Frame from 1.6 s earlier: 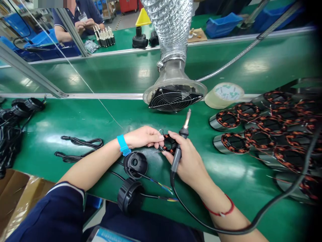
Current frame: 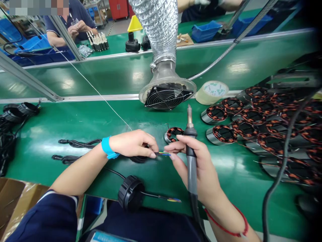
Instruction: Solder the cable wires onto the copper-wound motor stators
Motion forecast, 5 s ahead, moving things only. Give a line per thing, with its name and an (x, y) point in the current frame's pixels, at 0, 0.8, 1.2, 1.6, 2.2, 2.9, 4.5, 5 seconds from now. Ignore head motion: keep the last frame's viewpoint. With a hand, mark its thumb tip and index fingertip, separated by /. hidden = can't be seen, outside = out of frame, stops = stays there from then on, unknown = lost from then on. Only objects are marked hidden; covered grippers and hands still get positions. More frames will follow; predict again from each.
soldering iron: (191, 153) (190, 155) (193, 152) (219, 154) (213, 155) (211, 155) (182, 137) (191, 136)
black motor cap with cable: (138, 155) (138, 158) (138, 147) (134, 128) (135, 127) (135, 127) (133, 128) (133, 129)
thin solder wire: (103, 98) (104, 99) (110, 91) (114, 89) (117, 94) (119, 95) (111, 97) (115, 89)
left hand: (156, 157)/(155, 159) (166, 151)/(162, 153) (162, 140)/(160, 142) (159, 126)/(160, 129) (160, 126)/(161, 130) (161, 125)/(160, 129) (161, 123)/(160, 127) (167, 130)/(162, 135)
right hand: (172, 154)/(177, 138) (168, 152)/(179, 138) (175, 145)/(183, 133) (196, 140)/(196, 132) (193, 144)/(194, 138) (193, 143)/(195, 137) (168, 132)/(175, 120) (171, 133)/(184, 119)

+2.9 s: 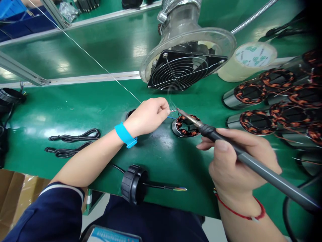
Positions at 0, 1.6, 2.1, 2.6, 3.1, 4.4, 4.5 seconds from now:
soldering iron: (241, 156) (195, 128) (210, 127) (243, 147) (239, 185) (238, 187) (238, 187)
thin solder wire: (108, 73) (97, 75) (100, 62) (104, 59) (113, 70) (115, 74) (115, 74)
left hand: (166, 112)/(165, 117) (166, 110)/(165, 114) (175, 119)/(168, 126) (167, 123)/(166, 129) stops
right hand: (212, 138)/(216, 130) (176, 122)/(187, 104) (180, 122)/(202, 103) (209, 127)/(218, 106) (204, 161)/(215, 154) (202, 160)/(210, 154) (203, 160)/(212, 154)

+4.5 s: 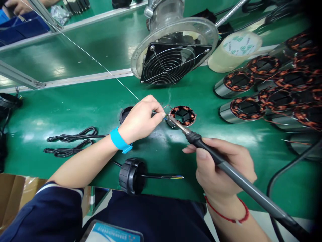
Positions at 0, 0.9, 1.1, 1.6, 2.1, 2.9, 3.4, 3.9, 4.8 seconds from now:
soldering iron: (227, 168) (193, 130) (194, 128) (199, 127) (200, 130) (222, 143) (235, 169) (233, 168) (228, 152)
left hand: (160, 114)/(161, 120) (161, 113)/(161, 120) (163, 113)/(159, 121) (165, 114)/(169, 119) (165, 118)/(168, 123) (161, 114)/(164, 120) (165, 113)/(165, 119) (166, 112)/(165, 120) (165, 111)/(166, 116)
right hand: (195, 147)/(203, 140) (176, 123)/(181, 104) (174, 124)/(184, 104) (174, 121)/(190, 98) (175, 121)/(188, 100) (195, 126)/(204, 105) (200, 145)/(209, 140) (199, 146)/(207, 141) (199, 131)/(207, 112)

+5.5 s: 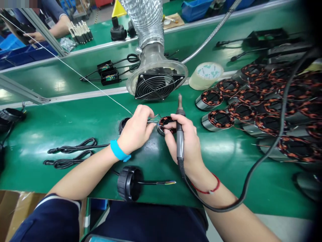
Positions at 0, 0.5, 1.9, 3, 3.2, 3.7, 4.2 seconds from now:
soldering iron: (180, 134) (165, 137) (166, 137) (190, 137) (199, 151) (180, 151) (178, 151)
copper-wound motor stator: (167, 126) (158, 135) (155, 131) (111, 105) stops
copper-wound motor stator: hidden hidden hidden (173, 132) (165, 147) (165, 148) (163, 152)
black motor cap with cable: (125, 126) hidden (129, 140) (94, 115) stops
thin solder wire: (98, 89) (87, 83) (79, 90) (62, 108) (65, 97) (73, 93) (77, 96)
left hand: (151, 123)/(153, 120) (148, 131)/(146, 132) (154, 129)/(149, 138) (143, 143)/(145, 145) (142, 138)/(142, 143) (148, 141)/(149, 148) (148, 132)/(149, 136)
right hand: (166, 131)/(169, 116) (156, 140)/(157, 123) (156, 138)/(156, 123) (181, 135)/(178, 126) (178, 146)/(180, 134) (161, 152)/(168, 134) (162, 157)/(165, 137)

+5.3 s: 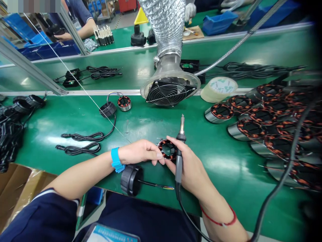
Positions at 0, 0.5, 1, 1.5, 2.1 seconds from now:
soldering iron: (180, 153) (200, 159) (184, 162) (186, 159) (191, 161)
black motor cap with cable: (131, 180) (131, 178) (130, 176) (133, 175) (136, 175)
left hand: (163, 157)/(161, 164) (154, 181)/(150, 183) (150, 167)/(153, 169) (152, 152)/(153, 145) (166, 155)/(162, 155)
right hand: (165, 157)/(169, 138) (183, 157)/(189, 140) (165, 158)/(170, 141) (165, 154)/(173, 138) (168, 154)/(181, 142)

